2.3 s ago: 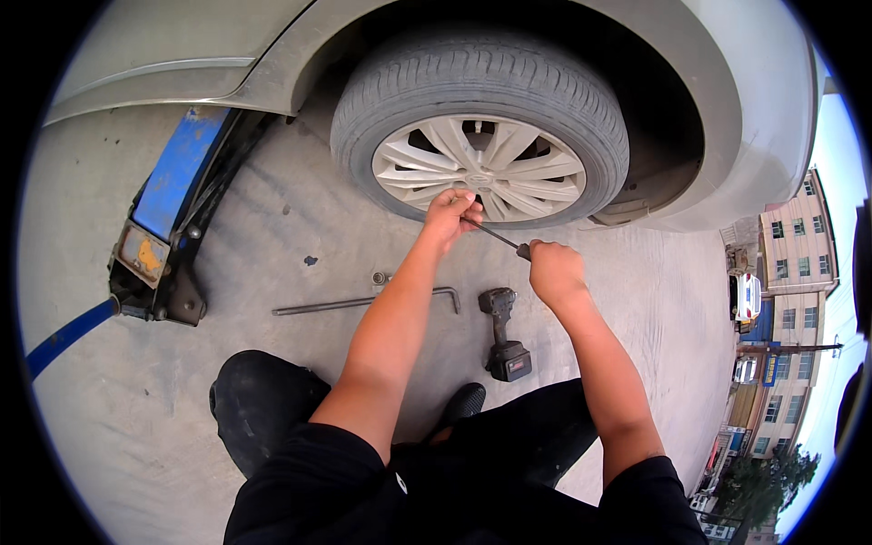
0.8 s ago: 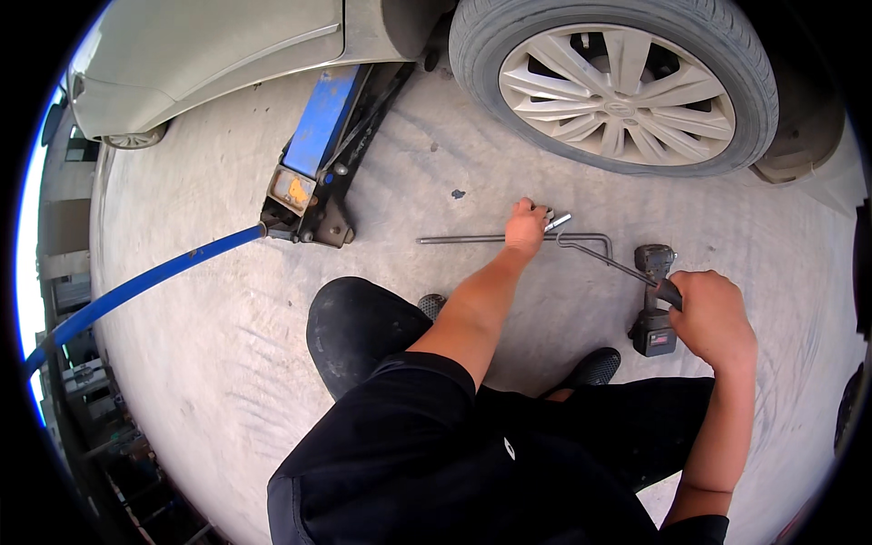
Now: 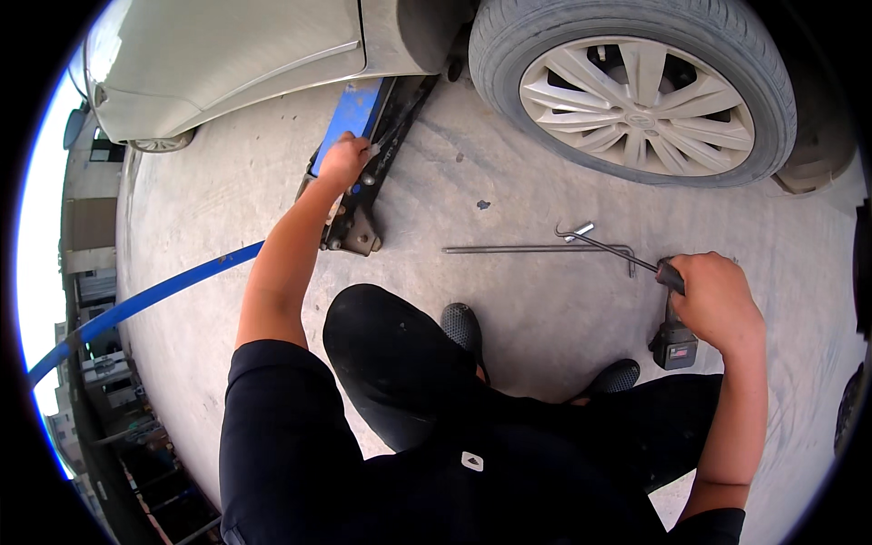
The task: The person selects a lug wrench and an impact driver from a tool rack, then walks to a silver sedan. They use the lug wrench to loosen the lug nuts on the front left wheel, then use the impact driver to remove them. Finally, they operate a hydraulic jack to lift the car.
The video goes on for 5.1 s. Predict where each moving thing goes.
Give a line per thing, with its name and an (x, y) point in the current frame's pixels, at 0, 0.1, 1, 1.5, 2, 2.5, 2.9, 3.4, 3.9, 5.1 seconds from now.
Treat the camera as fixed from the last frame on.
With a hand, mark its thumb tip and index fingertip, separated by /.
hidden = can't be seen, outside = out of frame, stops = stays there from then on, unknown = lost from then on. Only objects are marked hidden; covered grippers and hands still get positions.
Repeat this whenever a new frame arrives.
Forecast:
hook pick tool with black and red handle: (640, 263) (641, 254) (691, 228) (715, 200) (716, 196) (703, 185) (695, 173) (666, 174) (670, 173) (633, 273)
left hand: (366, 152)/(367, 148) (328, 169)/(329, 165) (321, 182)/(308, 179) (437, 163)/(434, 149) (657, 182)/(641, 191) (669, 148)/(681, 162) (673, 146)/(682, 160) (664, 141)/(674, 157) (673, 147)/(682, 164) (554, 220)/(547, 216)
right hand: (689, 296)/(683, 285) (692, 296)/(688, 283) (716, 270)/(715, 263) (709, 219)/(704, 213) (710, 204)/(708, 204) (716, 211)/(716, 212) (727, 205)/(726, 203) (700, 212)/(701, 212) (719, 215)/(720, 211) (678, 286)/(675, 277)

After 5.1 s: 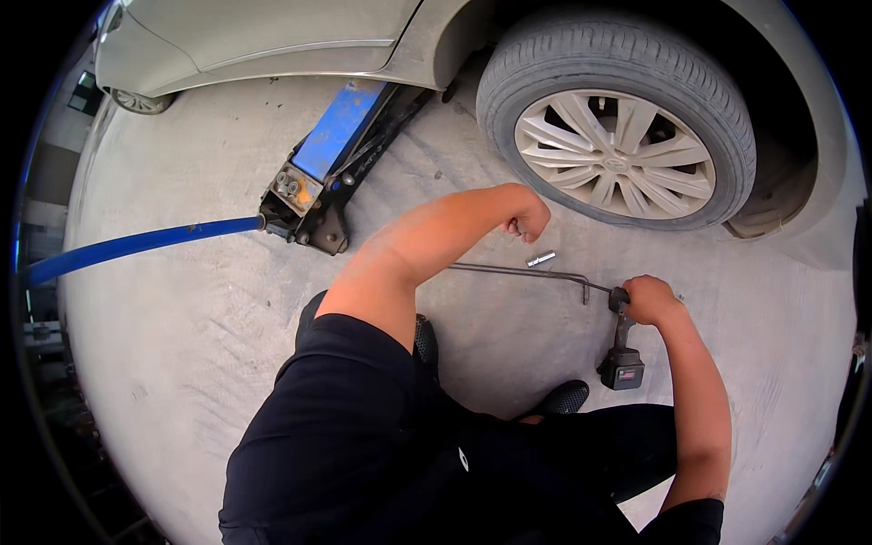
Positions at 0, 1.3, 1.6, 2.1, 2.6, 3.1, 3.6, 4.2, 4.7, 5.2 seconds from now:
hook pick tool with black and red handle: (605, 289) (525, 326) stops
L-shaped steel lug wrench: (507, 270) (507, 270) (515, 278) (507, 270) (509, 278) (577, 236) (597, 278) (593, 281) (580, 266) (663, 276)
chrome socket: (541, 259) (541, 259) (541, 259) (526, 258) (531, 237) (538, 194) (546, 172) (552, 166) (542, 169) (694, 153)
left hand: (525, 242)/(520, 238) (398, 230)/(402, 202) (503, 290)/(509, 262) (506, 284)/(503, 262) (561, 237)/(539, 222) (546, 155)/(559, 170) (543, 145)/(557, 156) (549, 133)/(563, 142) (539, 137)/(549, 142) (615, 281)/(626, 199)
right hand: (635, 310)/(632, 303) (539, 265)/(537, 272) (546, 267)/(538, 274) (547, 242)/(542, 253) (522, 240)/(513, 256) (561, 209)/(561, 243) (585, 274)/(597, 285) (578, 274)/(587, 292) (573, 263)/(577, 272) (695, 241)/(700, 221)

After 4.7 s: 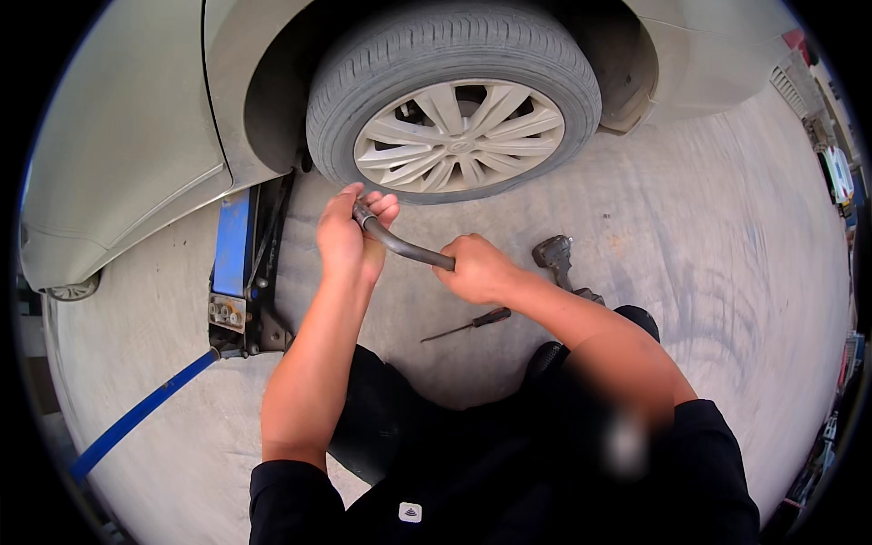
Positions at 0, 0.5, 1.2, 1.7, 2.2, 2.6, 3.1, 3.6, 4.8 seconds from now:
L-shaped steel lug wrench: (452, 264) (506, 241) (394, 227) (378, 166) (390, 153) (386, 175) (360, 198) (399, 204) (394, 237)
chrome socket: (362, 214) (454, 121) (486, 160) (477, 147) (481, 148) (478, 152) (466, 172) (483, 161) (478, 191)
left hand: (348, 188)/(363, 184) (463, 272)/(446, 191) (315, 251)/(315, 250) (265, 153)/(263, 144) (251, 139)/(239, 127) (242, 180)/(232, 176) (246, 194)/(239, 186) (264, 200)/(254, 203) (292, 245)/(287, 233)
right hand: (440, 268)/(452, 272) (517, 191)/(518, 168) (491, 167)/(486, 181) (485, 154)/(473, 171) (487, 151)/(475, 169) (479, 154)/(467, 176) (462, 174)/(457, 202) (320, 185)/(312, 192) (344, 207)/(362, 232)

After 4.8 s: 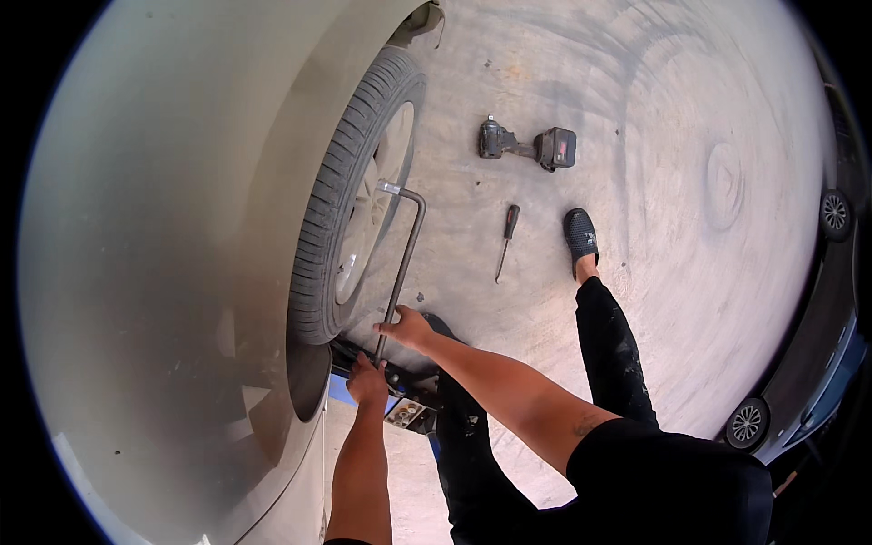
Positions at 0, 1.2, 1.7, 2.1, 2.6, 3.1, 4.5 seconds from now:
L-shaped steel lug wrench: (399, 279) (384, 330) (384, 328) (382, 334) (387, 337) (387, 342) (389, 270)
chrome socket: (388, 187) (356, 226) (355, 224) (356, 221) (368, 226) (369, 236) (353, 220)
left hand: (378, 365)/(366, 365) (368, 438)/(357, 425) (360, 485)/(345, 448) (372, 467)/(361, 462) (383, 453)/(374, 449) (390, 450)/(379, 442) (394, 292)/(392, 299)
right hand: (374, 330)/(393, 314) (362, 230)/(366, 239) (356, 229)/(371, 238) (364, 216)/(380, 222) (368, 383)/(372, 386) (368, 384)/(370, 387) (359, 238)/(369, 229)

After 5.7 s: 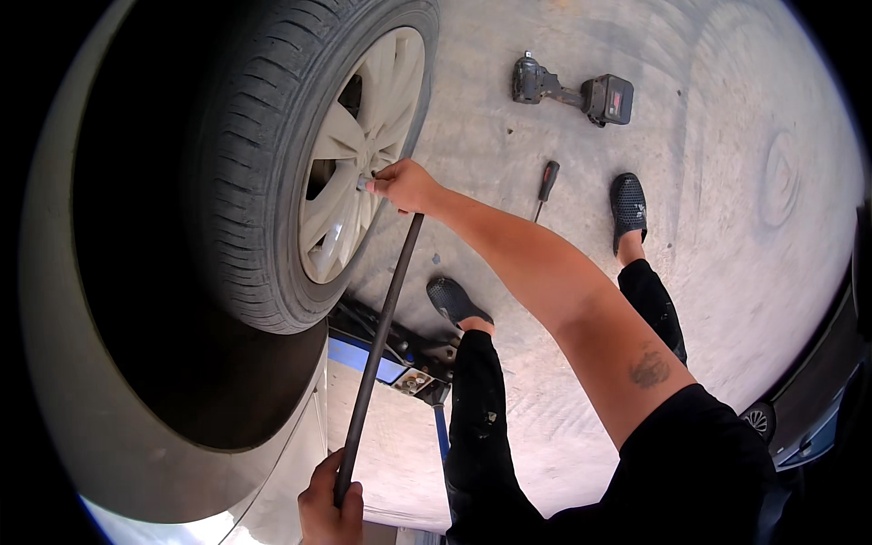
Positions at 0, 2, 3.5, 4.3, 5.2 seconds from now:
L-shaped steel lug wrench: (386, 320) (386, 297) (413, 227) (402, 301) (398, 292)
chrome socket: (365, 184) (364, 195) (372, 175) (387, 159) (385, 160)
left hand: (348, 489)/(340, 455) (376, 412)/(364, 394) (420, 270)/(397, 252) (369, 442)/(355, 412) (347, 463)/(328, 445)
right hand: (368, 186)/(379, 196) (369, 343)/(375, 341) (376, 195)/(387, 184) (395, 164)/(399, 170) (390, 163)/(400, 173)

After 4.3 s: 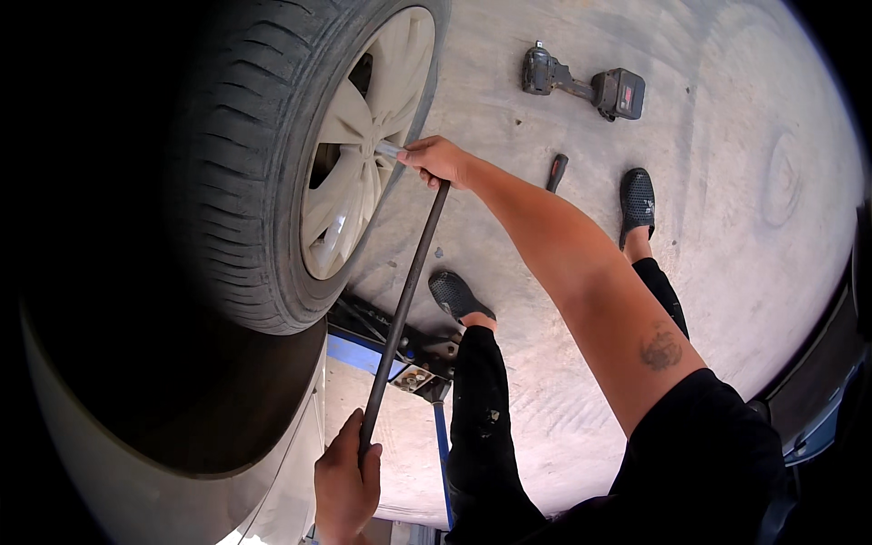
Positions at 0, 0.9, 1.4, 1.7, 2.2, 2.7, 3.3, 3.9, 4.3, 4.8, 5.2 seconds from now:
L-shaped steel lug wrench: (406, 300) (403, 291) (400, 278) (401, 264) (403, 253) (394, 251) (395, 253) (405, 227) (410, 212) (446, 268) (392, 258)
chrome socket: (388, 150) (386, 151) (385, 147) (379, 161) (389, 144) (376, 141) (379, 149) (372, 135) (367, 144) (446, 166) (390, 122)
left hand: (374, 450)/(358, 419) (353, 475)/(332, 456) (375, 402)/(365, 407) (379, 369)/(374, 379) (388, 355)/(373, 350) (376, 351)/(365, 350) (376, 342)/(361, 330) (390, 297)/(370, 278) (425, 248)/(395, 239) (447, 264)/(438, 271) (406, 254)/(390, 269)
right hand: (397, 155)/(401, 162) (392, 154)/(402, 164) (387, 158)/(395, 154) (382, 270)/(412, 255) (375, 313)/(378, 307) (365, 312)/(365, 308) (506, 282)/(503, 275) (566, 339)/(564, 330) (568, 353)/(574, 356) (571, 344)/(568, 345) (576, 336)/(565, 332)

